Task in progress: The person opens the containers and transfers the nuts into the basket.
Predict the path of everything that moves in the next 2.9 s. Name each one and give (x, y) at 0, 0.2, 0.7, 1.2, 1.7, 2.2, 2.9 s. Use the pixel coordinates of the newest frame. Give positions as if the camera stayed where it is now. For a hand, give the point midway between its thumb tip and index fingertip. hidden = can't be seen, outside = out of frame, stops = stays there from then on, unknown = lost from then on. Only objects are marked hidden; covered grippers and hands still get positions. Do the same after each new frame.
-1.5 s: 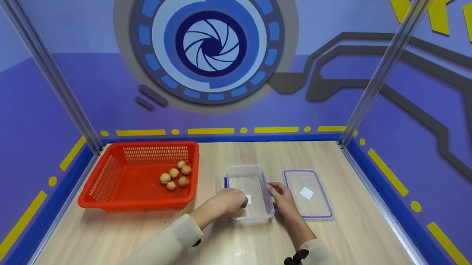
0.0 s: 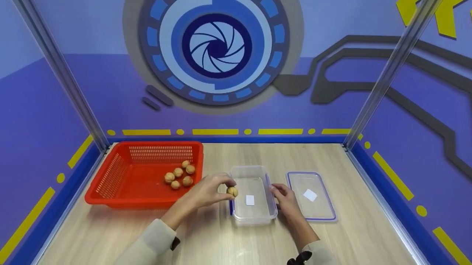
walnut: (232, 192) (226, 185) (205, 171) (189, 161) (185, 162) (185, 164) (186, 167)
left hand: (238, 195) (232, 188) (211, 172) (194, 163) (189, 163) (190, 165) (190, 168)

